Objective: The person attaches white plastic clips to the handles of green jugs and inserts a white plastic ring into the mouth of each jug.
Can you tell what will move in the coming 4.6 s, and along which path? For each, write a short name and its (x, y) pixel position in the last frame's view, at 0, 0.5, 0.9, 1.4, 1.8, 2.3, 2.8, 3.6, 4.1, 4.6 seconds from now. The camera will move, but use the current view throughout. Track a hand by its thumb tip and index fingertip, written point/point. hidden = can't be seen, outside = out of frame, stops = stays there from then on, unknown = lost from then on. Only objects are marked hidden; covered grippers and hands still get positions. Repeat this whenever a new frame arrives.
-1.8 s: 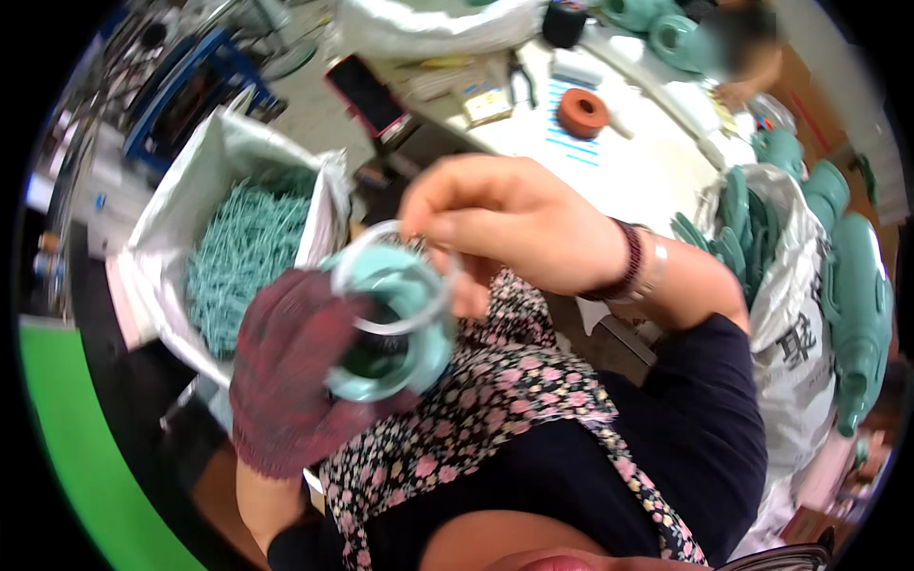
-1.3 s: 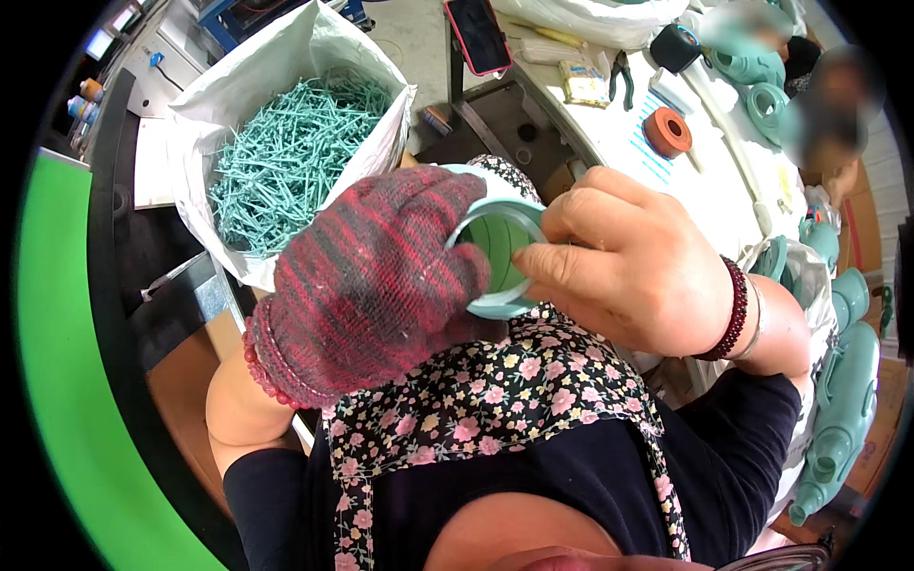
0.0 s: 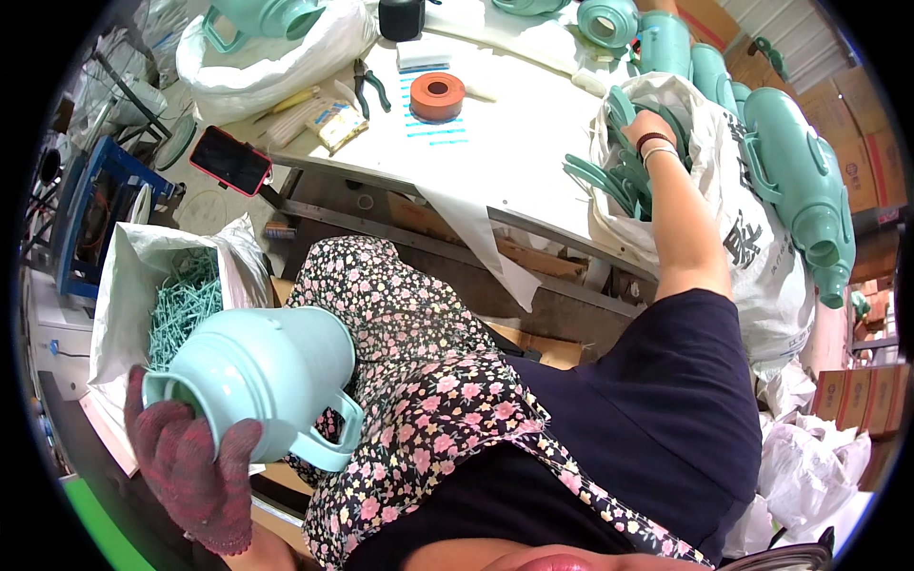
green plastic jug: (257, 383) (260, 367) (268, 364) (264, 376) (264, 387) (249, 400) (259, 364) (263, 375) (221, 407) (292, 285)
curved green plastic handle: hidden hidden hidden hidden (614, 156) (640, 30) (143, 191) (161, 241) (119, 259) hidden
left hand: (237, 429)/(213, 422) (255, 405)/(227, 393) (253, 404)/(225, 396) (251, 410)/(224, 400) (253, 408)/(224, 405) (212, 442)/(170, 395) (142, 320)/(153, 308) (185, 341)/(193, 327) (169, 348)/(174, 326) (215, 401)/(228, 371)
right hand: (636, 126)/(638, 124) (624, 97)/(634, 93) (639, 119)/(642, 117) (613, 139)/(621, 144) (604, 160)/(602, 154) (648, 15)/(659, 33) (209, 222)/(226, 231) (255, 246)/(258, 255) (247, 177)/(237, 155) (337, 260)/(278, 107)

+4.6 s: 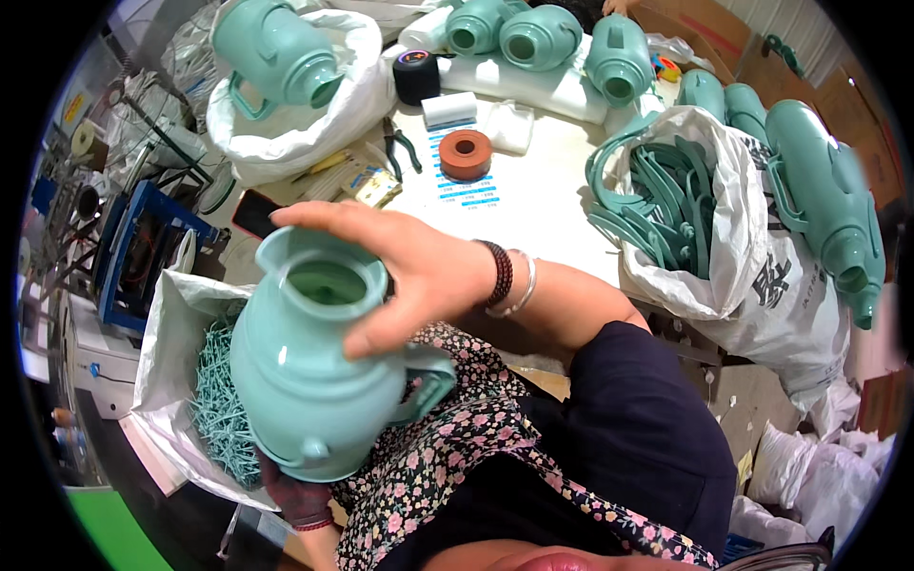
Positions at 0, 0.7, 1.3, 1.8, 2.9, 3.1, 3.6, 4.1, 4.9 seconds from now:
green plastic jug: (321, 364) (569, 5) (604, 32) stops
green plastic jug: (820, 186) (820, 186) (820, 186) (814, 181) (702, 70) (695, 55) hidden hidden hidden
left hand: (258, 444)/(272, 419) (241, 460)/(235, 430) (298, 379)/(290, 371) (332, 362)/(323, 355) (304, 420)/(297, 416) (304, 419)/(293, 414) (364, 494)/(363, 490) (441, 499)/(445, 500) (437, 503)/(438, 500)
right hand: (354, 352)/(289, 215) (604, 6)/(578, 10) (559, 65)/(574, 62) (865, 239)/(860, 244) (706, 76)/(731, 89) (667, 21)/(695, 15) (378, 304)/(360, 284) (380, 309)/(366, 289) (288, 499)/(250, 493)

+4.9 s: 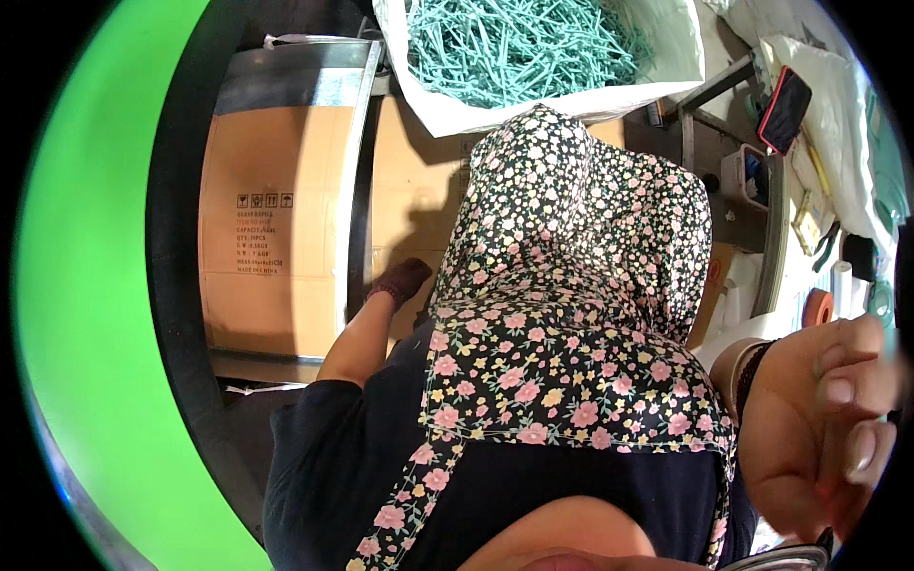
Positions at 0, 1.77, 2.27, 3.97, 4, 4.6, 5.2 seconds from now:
green plastic jug: hidden (205, 302) (329, 120) (652, 209) (647, 206) outside (701, 163)
small blue and white sticker: hidden hidden hidden hidden hidden (769, 310) (800, 231)
left hand: (423, 274)/(424, 271) (217, 306)/(215, 297) (229, 208)/(245, 181) (582, 246)/(649, 213) (586, 252)/(648, 220) outside (656, 302)/(671, 290)
right hand: (834, 508)/(853, 458) (726, 187)/(725, 169) (664, 193)/(684, 152) (689, 255)/(711, 254) (690, 247)/(712, 254) (763, 311)/(771, 303) (811, 247)/(807, 233)

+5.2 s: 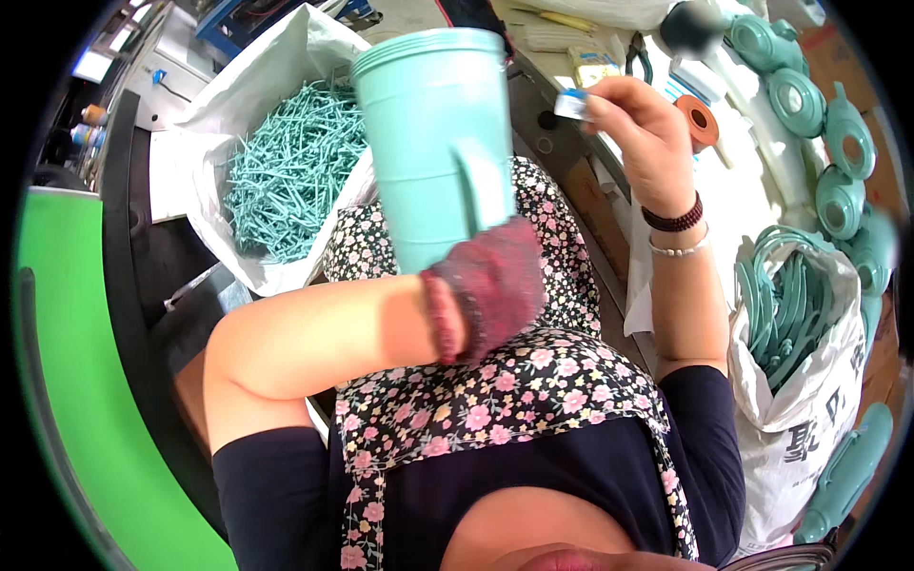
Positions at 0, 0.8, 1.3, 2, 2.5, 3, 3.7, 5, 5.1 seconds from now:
green plastic jug: (440, 157) (421, 162) (314, 227) (385, 224) (398, 279) (442, 251) (524, 326) (471, 277) (496, 262)
green plastic jug: outside outside outside (825, 56) stops
small blue and white sticker: (571, 104) (369, 128) hidden hidden hidden hidden hidden hidden hidden
white plastic ring: hidden hidden hidden hidden hidden outside (524, 325) hidden hidden
left hand: (496, 286)/(507, 264) (445, 278)/(451, 276) (315, 304)/(275, 267) (333, 283)/(303, 234) (350, 342)/(316, 295) (448, 372)/(416, 219) (487, 374)/(484, 322) (350, 328)/(383, 301) (390, 285)/(415, 262)
right hand: (592, 104)/(582, 96) (616, 3)/outside outside (811, 57)/(804, 60) outside outside (591, 354)/(563, 338) (776, 201)/(780, 165) (792, 251)/(793, 228)

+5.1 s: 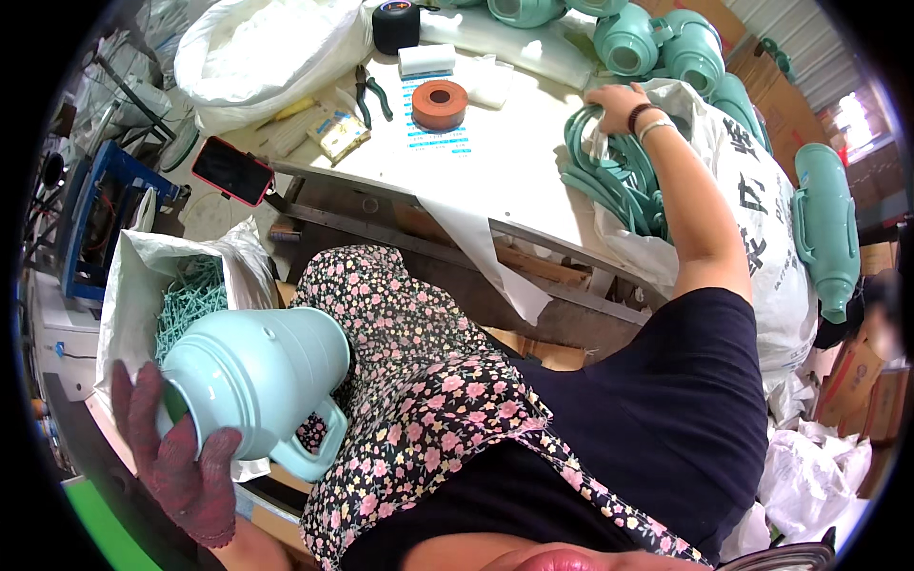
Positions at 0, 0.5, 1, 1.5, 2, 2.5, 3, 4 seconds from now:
green plastic jug: (257, 380) (257, 393) (239, 430) (261, 386) (293, 363) (281, 364) (259, 379) (775, 43)
curved green plastic handle: (578, 121) (536, 112) (225, 177) (151, 243) (141, 266) (128, 247) (135, 231) hidden
curved green plastic handle: hidden (544, 135) (512, 143) (478, 153) stops
left hand: (210, 432)/(199, 415) (228, 426)/(211, 418) (167, 360)/(91, 281) (157, 351)/(160, 332) (179, 353)/(172, 319) (165, 372)/(156, 344) (150, 384)/(141, 345) (191, 296)/(183, 271)
right hand: (605, 122)/(593, 102) (542, 106)/(564, 107) (257, 117)/(257, 91) (218, 280)/(221, 282) (251, 256)/(253, 261) (262, 195)/(252, 241) (211, 306)/(185, 234) (794, 38)/(793, 39)

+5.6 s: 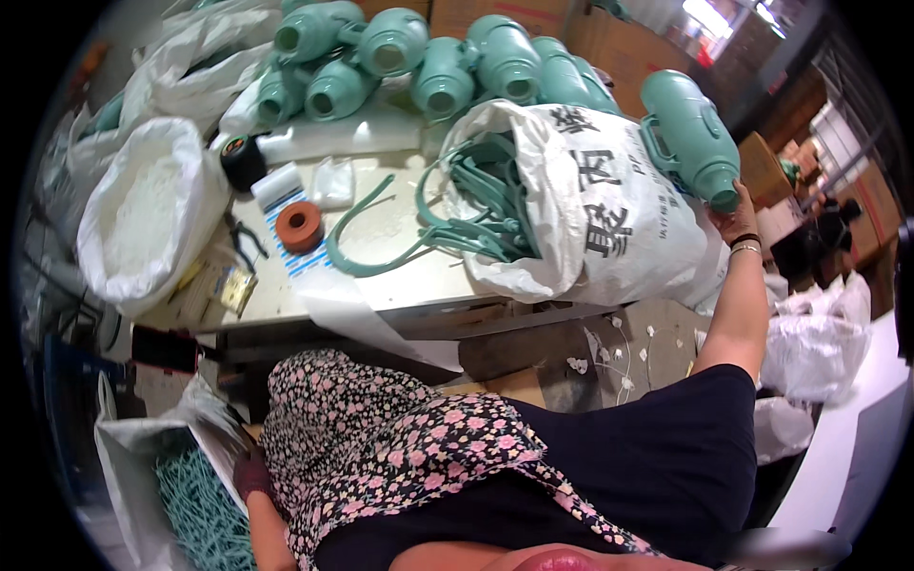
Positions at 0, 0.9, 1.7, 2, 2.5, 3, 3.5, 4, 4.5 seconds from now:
green plastic jug: (691, 137) (450, 16) hidden hidden hidden hidden hidden hidden hidden
left hand: (256, 448)/(252, 456) (272, 525)/(267, 531) (276, 523)/(271, 529) (272, 523)/(269, 527) (270, 520)/(268, 525) (266, 513)/(266, 516) (267, 511)/(266, 514) (285, 548)/(284, 545) outside
right hand: (731, 175)/(720, 180) (437, 1)/outside (221, 427)/(210, 459) (228, 447)/(218, 484) (226, 447)/(221, 498) (227, 434)/(225, 490) (227, 417)/(229, 491) (218, 431)/(232, 497) (222, 344)/(247, 354)

